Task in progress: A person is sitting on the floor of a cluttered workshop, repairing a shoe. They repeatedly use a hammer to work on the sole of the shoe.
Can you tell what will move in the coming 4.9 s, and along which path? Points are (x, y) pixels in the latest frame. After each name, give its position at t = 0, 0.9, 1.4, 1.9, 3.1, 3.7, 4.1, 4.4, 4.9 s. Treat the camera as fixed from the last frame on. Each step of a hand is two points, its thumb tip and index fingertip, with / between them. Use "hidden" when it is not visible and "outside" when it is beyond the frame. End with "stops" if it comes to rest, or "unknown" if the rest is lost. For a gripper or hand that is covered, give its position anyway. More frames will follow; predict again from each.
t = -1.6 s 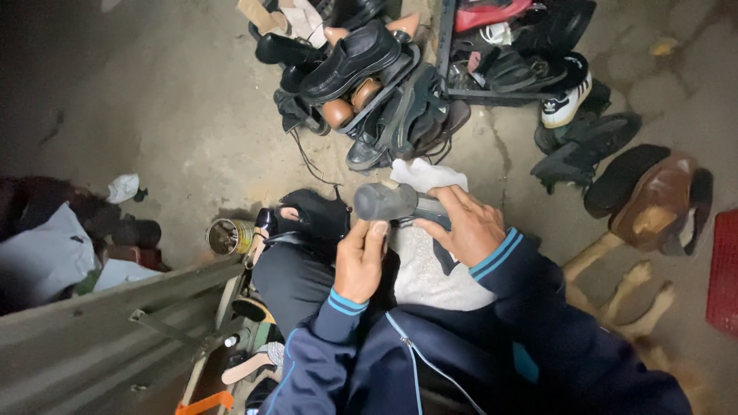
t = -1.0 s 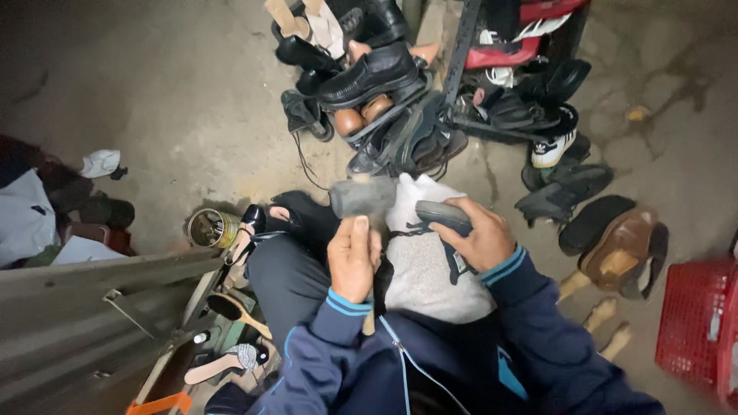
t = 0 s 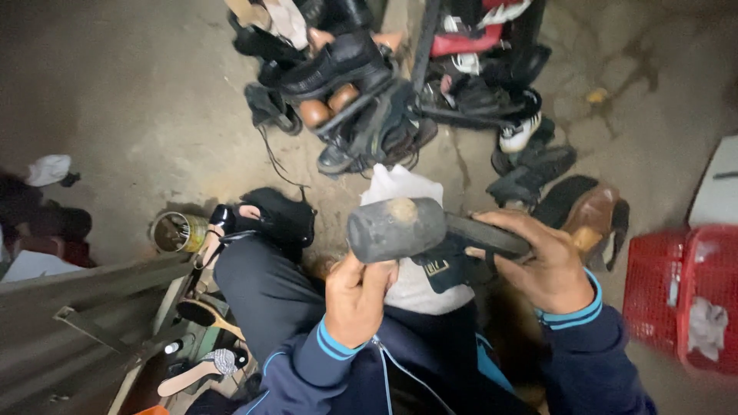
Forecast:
rubber mallet with wooden handle: (393, 232) (399, 228) (383, 217) (363, 209) (334, 189) (388, 204) (394, 239) (385, 246) (404, 267)
black Puma sneaker with grey sole: (464, 248) (461, 254) (465, 254) (468, 251) (426, 228) (428, 230) (433, 226) (415, 237) (425, 251)
left hand: (384, 257)/(385, 283) (390, 250)/(393, 262) (378, 235)/(377, 267) (360, 225)/(364, 257) (327, 210)/(329, 211) (392, 226)/(374, 229) (388, 261)/(375, 278) (383, 265)/(381, 250) (397, 282)/(388, 251)
right hand: (498, 253)/(482, 219) (482, 276)/(491, 235) (493, 275)/(502, 237) (508, 266)/(509, 239) (460, 261)/(436, 250) (456, 262)/(434, 247) (471, 261)/(442, 246) (438, 331)/(431, 286) (366, 230)/(386, 188)

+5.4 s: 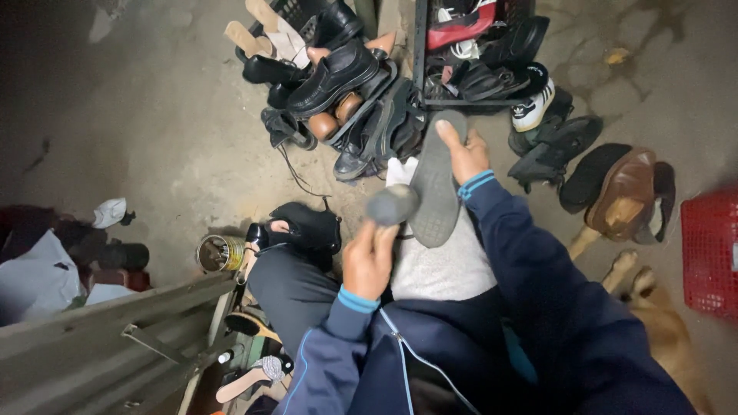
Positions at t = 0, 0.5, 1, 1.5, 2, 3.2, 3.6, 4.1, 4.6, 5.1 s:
rubber mallet with wooden handle: (391, 207) (387, 223) (399, 238) (397, 229) (403, 216) (375, 204) (401, 204) (394, 209) (396, 226) (393, 215)
black Puma sneaker with grey sole: (436, 181) (448, 174) (459, 165) (467, 183) (463, 206) (403, 168) (410, 171) (407, 168) (421, 166) (440, 151)
left hand: (391, 228)/(385, 238) (388, 238)/(389, 235) (394, 258)/(391, 237) (395, 245)/(390, 229) (402, 234)/(394, 248) (384, 216)/(377, 235) (406, 224)/(395, 208) (396, 230)/(395, 234) (395, 246)/(396, 259) (387, 236)/(389, 236)
right hand: (433, 116)/(466, 125) (466, 108)/(491, 129) (496, 109)/(518, 126) (515, 158)/(530, 158) (496, 220)/(507, 221) (425, 187)/(436, 166) (442, 194)/(445, 174) (387, 151)/(410, 141) (421, 152)/(445, 146) (450, 129)/(475, 137)

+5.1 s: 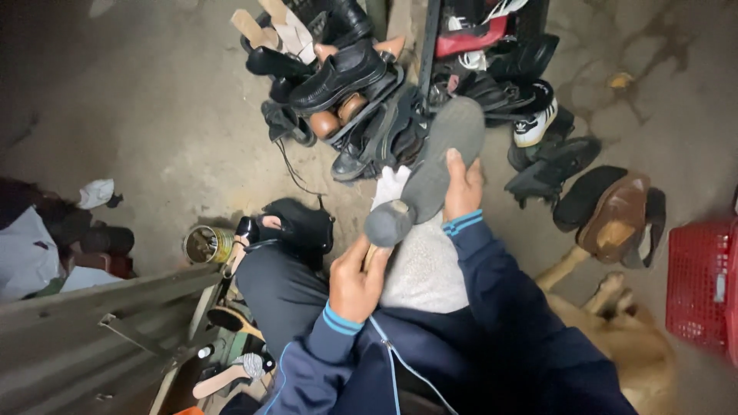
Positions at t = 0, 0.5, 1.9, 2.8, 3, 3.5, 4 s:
rubber mallet with wooden handle: (389, 225) (397, 236) (379, 220) (376, 209) (389, 214) (383, 219) (384, 211)
black Puma sneaker with grey sole: (441, 161) (449, 162) (444, 192) (428, 201) (427, 198) (424, 201) (412, 174)
left hand: (381, 246)/(383, 245) (391, 254)/(385, 230) (376, 241)/(367, 222) (375, 231)/(369, 243) (386, 235)/(382, 231) (380, 241)/(377, 224) (387, 229)/(374, 248)
right hand: (452, 141)/(476, 151) (452, 159)/(473, 147) (465, 181)/(477, 181) (421, 232)/(445, 179) (420, 232)/(450, 184) (433, 217)/(447, 194) (425, 184)/(434, 168)

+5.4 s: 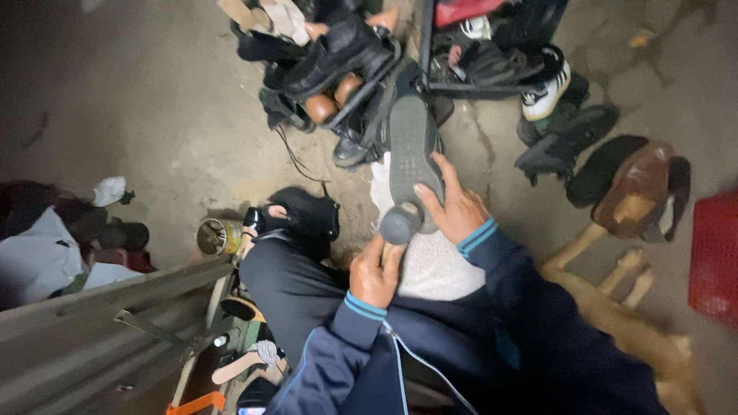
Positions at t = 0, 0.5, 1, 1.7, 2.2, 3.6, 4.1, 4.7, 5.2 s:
rubber mallet with wooden handle: (399, 226) (392, 220) (402, 233) (401, 230) (395, 247) (378, 220) (376, 209) (373, 209) (360, 204)
black Puma sneaker with grey sole: (415, 159) (411, 162) (427, 158) (444, 160) (449, 168) (419, 205) (415, 206) (429, 224) (431, 227)
left hand: (398, 245)/(392, 231) (388, 237)/(388, 250) (404, 252)/(393, 234) (402, 250)/(393, 232) (398, 257)/(398, 256) (376, 245)/(370, 227) (377, 229)/(373, 219) (368, 236)/(369, 220) (361, 232)/(351, 209)
right hand: (421, 188)/(437, 156) (394, 140)/(429, 118) (418, 118)/(462, 111) (492, 118)/(477, 115) (497, 142)/(492, 143) (417, 165)/(440, 152) (410, 165)/(433, 154) (410, 183)/(429, 162) (412, 187)/(432, 172)

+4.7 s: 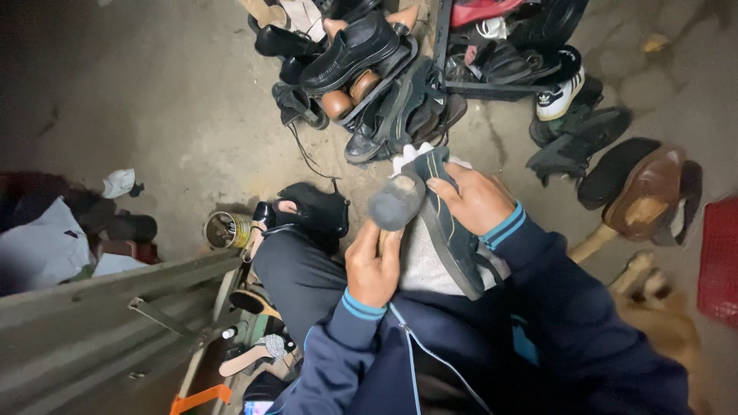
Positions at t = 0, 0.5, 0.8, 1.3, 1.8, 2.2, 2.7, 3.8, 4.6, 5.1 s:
rubber mallet with wooden handle: (394, 205) (382, 200) (381, 188) (365, 182) (359, 189) (389, 213) (389, 211) (391, 213) (389, 206) (396, 210)
black Puma sneaker with grey sole: (447, 222) (450, 226) (451, 222) (450, 223) (462, 230) (461, 221) (421, 164) (440, 185) (446, 201) (460, 229)
left hand: (389, 231)/(390, 216) (382, 227)/(372, 204) (383, 216)/(382, 210) (372, 208)/(375, 204) (361, 207)/(375, 231) (385, 231)/(390, 244) (386, 235)/(385, 230) (388, 234)/(389, 216) (390, 226)/(392, 227) (397, 233)/(392, 249)
right hand: (431, 181)/(448, 162) (432, 185)/(450, 172) (434, 181)/(454, 165) (434, 182)/(454, 168) (441, 209)/(441, 187) (430, 219)/(448, 192) (429, 219)/(440, 201) (438, 238)/(454, 230) (454, 214)/(472, 237) (467, 223)/(484, 255)

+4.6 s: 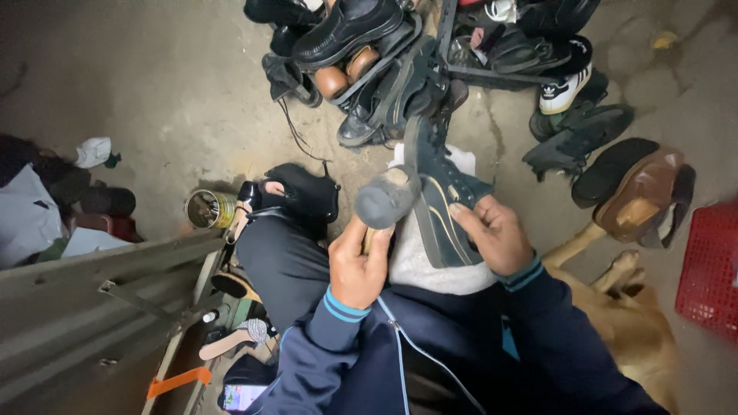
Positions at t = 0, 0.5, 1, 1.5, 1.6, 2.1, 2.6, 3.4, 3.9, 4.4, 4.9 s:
rubber mallet with wooden handle: (385, 199) (392, 204) (393, 204) (399, 197) (381, 195) (372, 184) (362, 171) (379, 175) (363, 183) (372, 201) (367, 212)
black Puma sneaker with grey sole: (445, 194) (457, 225) (458, 227) (471, 237) (470, 237) (471, 229) (465, 227) (462, 229) (466, 200) (472, 224) (478, 222)
left hand: (385, 221)/(387, 223) (392, 228)/(385, 245) (392, 230)/(382, 244) (397, 224)/(398, 220) (381, 221)/(373, 246) (372, 208)/(375, 233) (364, 191)/(374, 216) (373, 192)/(371, 215) (354, 203)/(363, 213) (368, 222)/(365, 240) (361, 235)/(366, 224)
right hand: (453, 209)/(469, 234) (466, 220)/(480, 253) (452, 213)/(440, 201) (462, 222)/(452, 221) (466, 223)/(459, 223) (474, 228)/(468, 223) (478, 233)/(461, 215) (463, 235)/(452, 223) (460, 230)/(460, 203) (479, 259)/(476, 232) (465, 246)/(451, 231)

